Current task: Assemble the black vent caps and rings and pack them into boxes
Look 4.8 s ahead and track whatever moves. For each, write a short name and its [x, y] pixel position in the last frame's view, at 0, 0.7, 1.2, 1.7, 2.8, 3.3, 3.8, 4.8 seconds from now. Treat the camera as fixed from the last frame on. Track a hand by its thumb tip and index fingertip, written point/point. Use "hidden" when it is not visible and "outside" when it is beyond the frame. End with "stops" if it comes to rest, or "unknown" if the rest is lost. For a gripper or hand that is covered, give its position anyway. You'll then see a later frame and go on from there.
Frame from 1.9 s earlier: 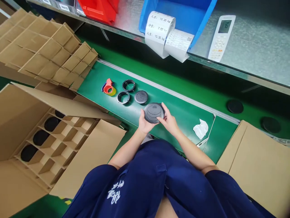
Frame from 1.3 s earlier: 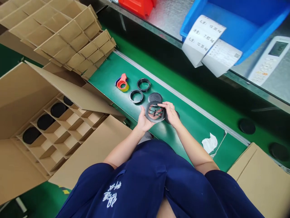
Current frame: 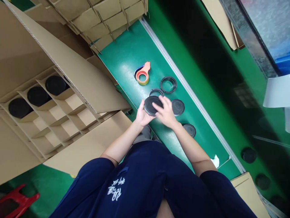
black round vent cap: [153, 105] [151, 103] [158, 109] [110, 139] [22, 129] [22, 131] [22, 134] [22, 134]
black round vent cap: [177, 107] [177, 107] [173, 108] [163, 122] [43, 116] [43, 119] stops
black round vent cap: [189, 130] [189, 130] [189, 130] [189, 130] [189, 130] [189, 130] [179, 131] hidden
left hand: [144, 100]/[155, 100] [133, 112]/[138, 113] [162, 119]/[165, 106] [120, 143]/[111, 128] [39, 123]/[29, 119] unknown
right hand: [157, 111]/[154, 103] [146, 108]/[150, 94] [165, 109]/[172, 98] [156, 128]/[160, 113] [40, 125]/[35, 115] [164, 126]/[166, 122] [182, 139]/[184, 143] [123, 148]/[124, 150]

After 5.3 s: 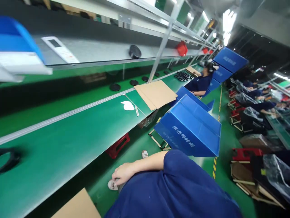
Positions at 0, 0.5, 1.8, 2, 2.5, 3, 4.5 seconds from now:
metal tweezers: [137, 111] [137, 111] [177, 108] [184, 116] [184, 120] [183, 113] [177, 106]
right hand: [118, 184]/[119, 180] [165, 143]/[164, 143] [180, 95]/[175, 98] [186, 102]/[182, 105] [189, 104]/[182, 109] [187, 103]/[185, 107] [184, 102]/[181, 102]

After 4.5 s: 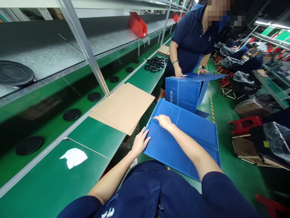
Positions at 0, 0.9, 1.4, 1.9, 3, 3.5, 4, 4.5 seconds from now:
metal tweezers: [155, 119] [159, 121] [172, 128] [210, 142] [214, 127] [211, 149] [214, 188] [183, 143]
left hand: [150, 138]/[149, 130] [150, 137]/[147, 130] [149, 136]/[147, 130] [150, 135]/[146, 128] [154, 132]/[145, 127] [154, 133]/[146, 126] [152, 133]/[145, 126] [191, 149]/[186, 146]
right hand: [159, 120]/[155, 119] [167, 123]/[165, 125] [181, 129]/[178, 131] [216, 143]/[213, 145] [222, 131]/[218, 128] [225, 156]/[221, 149] [237, 193]/[227, 184] [198, 150]/[193, 146]

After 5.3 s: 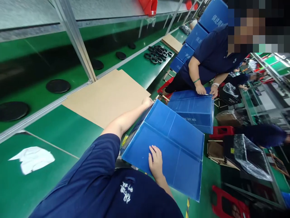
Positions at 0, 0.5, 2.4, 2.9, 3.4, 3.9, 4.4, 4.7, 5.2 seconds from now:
blue corrugated plastic box: [165, 145] [165, 145] [162, 139] [164, 141] [180, 162] [174, 158] [163, 163] [162, 158] [164, 151]
right hand: [151, 155]/[150, 147] [151, 154]/[149, 146] [200, 167]/[201, 170] [214, 174]/[209, 171] outside [223, 208]/[213, 207] outside/[199, 217] [185, 217]/outside [191, 198]/[190, 191]

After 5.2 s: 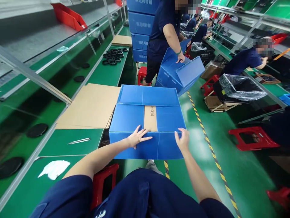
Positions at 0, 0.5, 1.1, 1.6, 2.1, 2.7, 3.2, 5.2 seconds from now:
blue corrugated plastic box: [147, 118] [146, 125] [148, 118] [148, 122] [150, 121] [151, 120] [150, 120] [140, 120]
left hand: [135, 149]/[151, 138] [148, 131]/[145, 127] [108, 112]/[112, 102] [94, 111]/[97, 100] [84, 110]/[86, 99] [93, 95]/[96, 89] [119, 107]/[119, 97] [142, 144]/[141, 130]
right hand: [174, 132]/[175, 129] [153, 121]/[155, 120] [198, 104]/[197, 100] [197, 104]/[196, 105] [201, 104]/[199, 103] [198, 103]/[196, 104] [196, 106]/[194, 101] unknown

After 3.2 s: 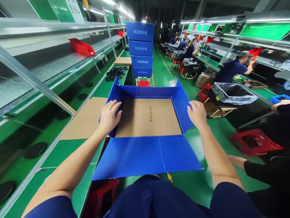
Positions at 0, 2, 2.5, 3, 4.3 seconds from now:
blue corrugated plastic box: [149, 124] [141, 126] [143, 126] [147, 125] [148, 129]
left hand: [121, 112]/[121, 104] [142, 147]/[141, 134] [123, 116]/[121, 105] [121, 112]/[119, 104] [131, 120]/[131, 114]

